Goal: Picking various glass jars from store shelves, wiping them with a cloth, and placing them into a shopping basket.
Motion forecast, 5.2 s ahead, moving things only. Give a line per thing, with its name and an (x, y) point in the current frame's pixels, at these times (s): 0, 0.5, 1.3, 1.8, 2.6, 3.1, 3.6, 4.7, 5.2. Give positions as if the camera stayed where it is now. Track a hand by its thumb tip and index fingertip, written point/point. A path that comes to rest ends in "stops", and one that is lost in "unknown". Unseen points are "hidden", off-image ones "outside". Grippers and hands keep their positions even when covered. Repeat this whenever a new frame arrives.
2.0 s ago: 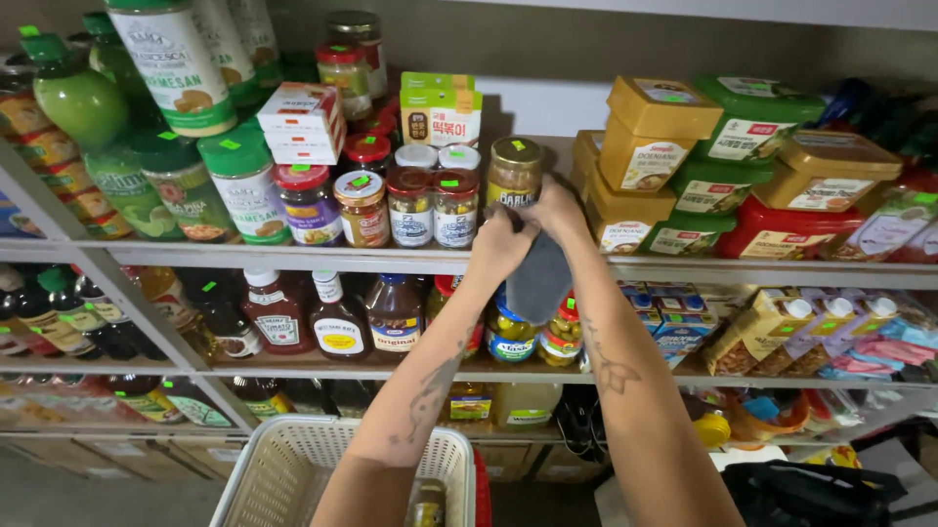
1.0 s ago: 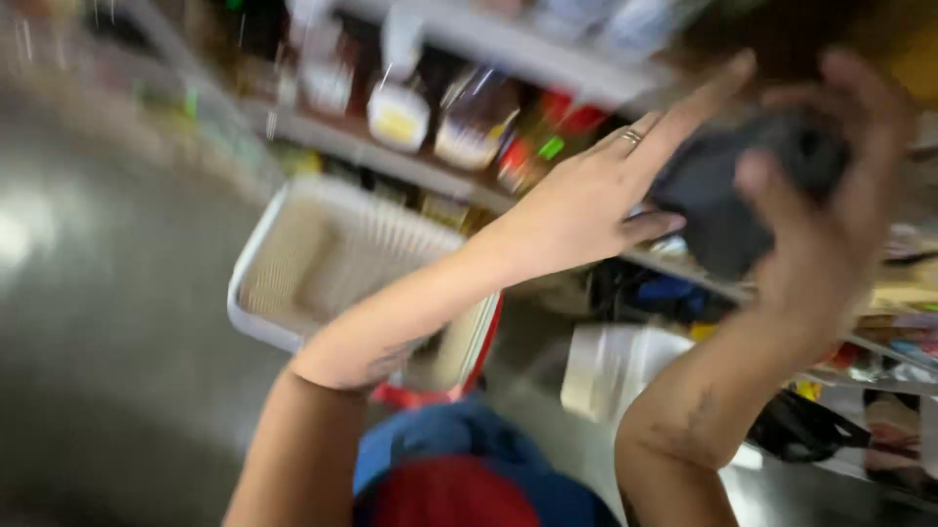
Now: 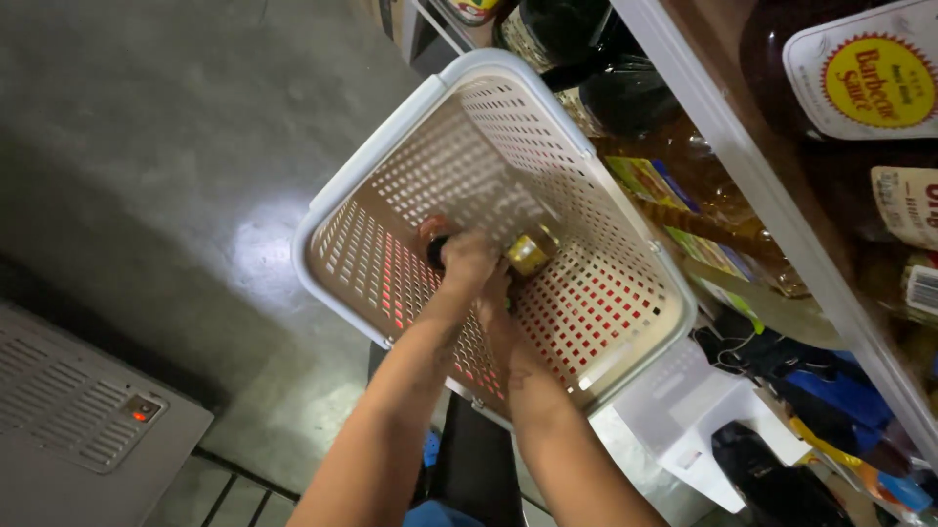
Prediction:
dark gray cloth: (510, 301) (555, 323) outside outside outside outside outside outside outside
gold-lidded Garlic Crunch jar: hidden (535, 291) (933, 402) outside outside outside outside outside outside
left hand: (487, 247)/(472, 249) (517, 373)/(528, 271) outside outside outside unknown
right hand: (465, 263)/(489, 242) (536, 328)/(577, 265) outside outside outside outside unknown

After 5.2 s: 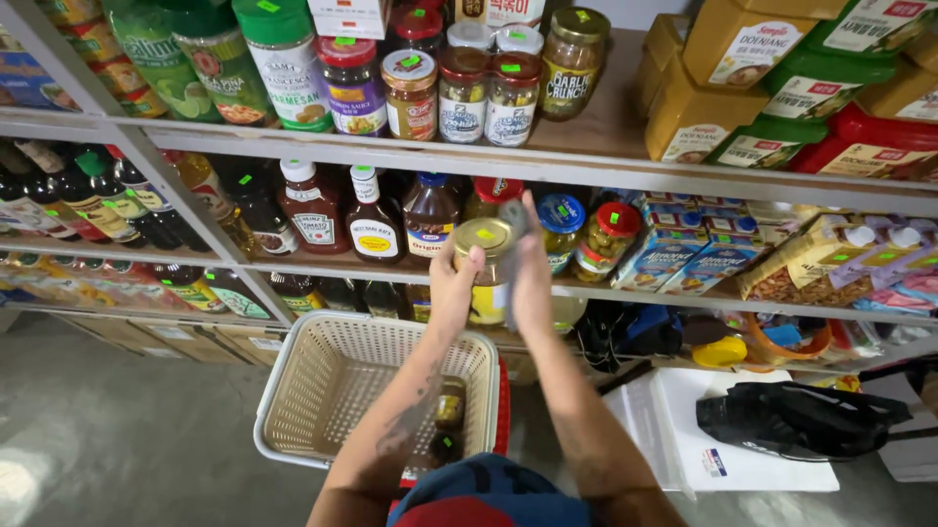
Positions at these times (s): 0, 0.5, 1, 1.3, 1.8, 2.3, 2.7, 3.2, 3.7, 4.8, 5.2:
dark gray cloth: (510, 237) (501, 256) (548, 292) (583, 285) (610, 172) (604, 163) (598, 162) (593, 161) (589, 178) (465, 431) (467, 427)
gold-lidded Garlic Crunch jar: (485, 269) (476, 245) (496, 252) (598, 209) (588, 79) (571, 86) (567, 84) (568, 79) (571, 94) hidden hidden
left hand: (485, 242)/(480, 226) (482, 232)/(475, 221) (473, 232)/(485, 195) (574, 225)/(575, 120) (602, 139)/(554, 103) (585, 154)/(546, 114) (579, 149)/(542, 111) (573, 141)/(541, 127) (567, 159)/(546, 155) (445, 411)/(449, 421) (444, 404)/(443, 404)
right hand: (519, 244)/(513, 212) (462, 271)/(483, 226) (522, 277)/(533, 234) (532, 256)/(607, 183) (565, 121)/(608, 74) (563, 131)/(595, 92) (563, 126)/(593, 91) (566, 120)/(596, 85) (570, 135)/(599, 114) (449, 411)/(461, 400) (457, 408)/(466, 397)

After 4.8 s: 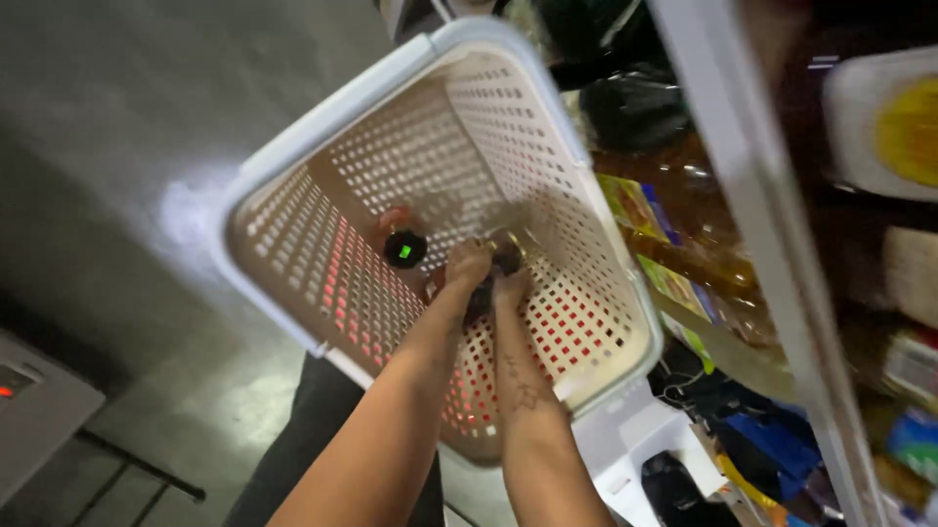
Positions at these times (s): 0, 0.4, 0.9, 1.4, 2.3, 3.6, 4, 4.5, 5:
dark gray cloth: (485, 290) (487, 284) (502, 307) (820, 452) hidden hidden hidden hidden hidden
gold-lidded Garlic Crunch jar: (503, 252) (512, 248) (524, 263) (766, 421) hidden hidden hidden hidden hidden
left hand: (484, 243)/(475, 252) (492, 239)/(490, 235) (548, 277)/(506, 246) (717, 497)/(834, 348) unknown
right hand: (492, 256)/(512, 258) (501, 259)/(517, 255) (515, 280)/(529, 275) (874, 463)/(886, 419) unknown

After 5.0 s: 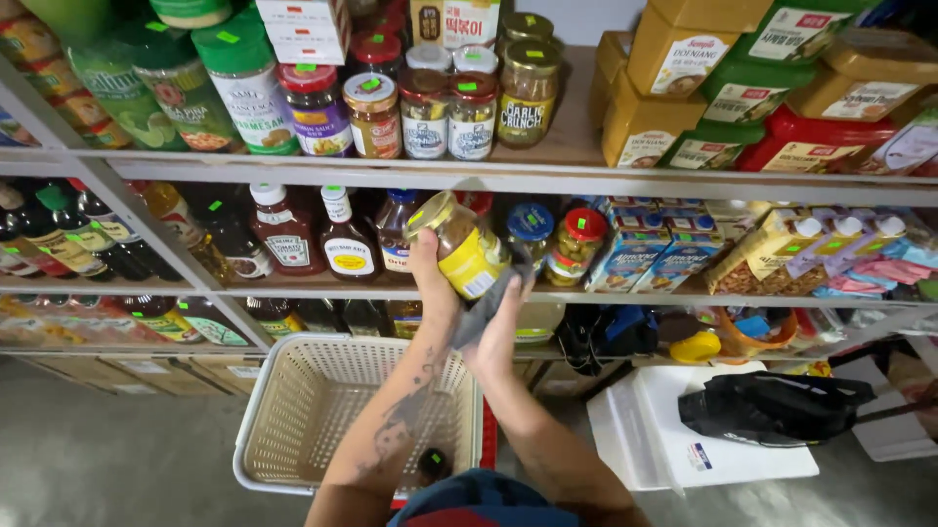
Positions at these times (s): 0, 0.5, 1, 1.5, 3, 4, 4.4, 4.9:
dark gray cloth: (491, 305) (499, 305) (508, 237) (565, 286) (560, 170) (570, 139) (559, 127) (559, 127)
gold-lidded Garlic Crunch jar: (462, 246) (497, 245) (472, 232) (526, 209) (523, 104) (523, 93) stops
left hand: (423, 234)/(434, 221) (505, 280)/(474, 200) (479, 227)/(466, 209) (534, 240)/(517, 171) (518, 154)/(492, 119) (522, 147)/(513, 79) (526, 150)/(521, 73) (526, 147)/(521, 71)
right hand: (531, 258)/(524, 243) (541, 236)/(508, 238) (479, 273)/(498, 225) (504, 271)/(537, 219) (519, 147)/(548, 106) (551, 84)/(545, 64) (527, 57)/(539, 31) (531, 37)/(531, 35)

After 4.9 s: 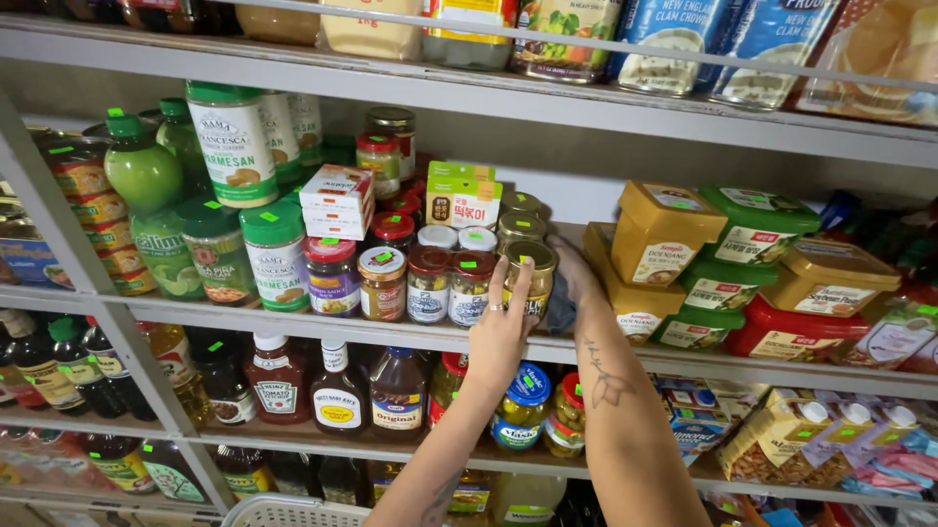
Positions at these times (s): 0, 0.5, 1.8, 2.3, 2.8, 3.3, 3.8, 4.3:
dark gray cloth: (560, 300) (555, 298) hidden hidden outside (414, 479) (434, 471) (479, 512)
black-lidded jar with orange label: hidden hidden outside outside outside (396, 519) (408, 488) (450, 446)
left hand: (532, 320)/(528, 262) (526, 316)/(522, 258) outside outside outside (399, 501)/(377, 488) (399, 466)/(389, 452) (435, 438)/(419, 407)
right hand: (535, 230)/(535, 228) (561, 253)/(555, 246) outside outside outside (403, 469)/(405, 455) (436, 454)/(432, 437) (498, 442)/(485, 437)

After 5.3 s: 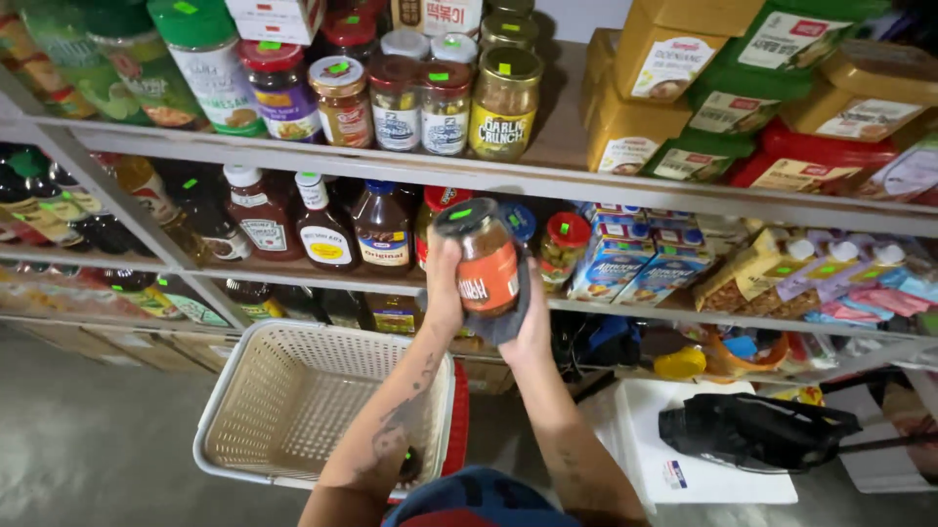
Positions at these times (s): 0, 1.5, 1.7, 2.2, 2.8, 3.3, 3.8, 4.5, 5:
dark gray cloth: (498, 319) (510, 334) (518, 320) (518, 331) (544, 297) (544, 282) (569, 301) (573, 196) (577, 188)
black-lidded jar with orange label: (481, 258) (501, 267) (512, 242) (510, 260) (513, 258) (508, 250) (587, 214) (567, 125) (565, 121)
left hand: (458, 243)/(456, 223) (488, 254)/(491, 224) (523, 248)/(487, 213) (487, 240)/(487, 211) (493, 239)/(509, 226) (486, 241)/(502, 226) (574, 254)/(542, 166) (562, 165)/(535, 106) (559, 161)/(530, 112)
right hand: (535, 246)/(509, 239) (541, 253)/(511, 251) (554, 260)/(543, 245) (555, 253)/(522, 241) (566, 238)/(552, 228) (566, 258)/(564, 219) (526, 256)/(596, 211) (557, 172)/(611, 117) (551, 168)/(605, 123)

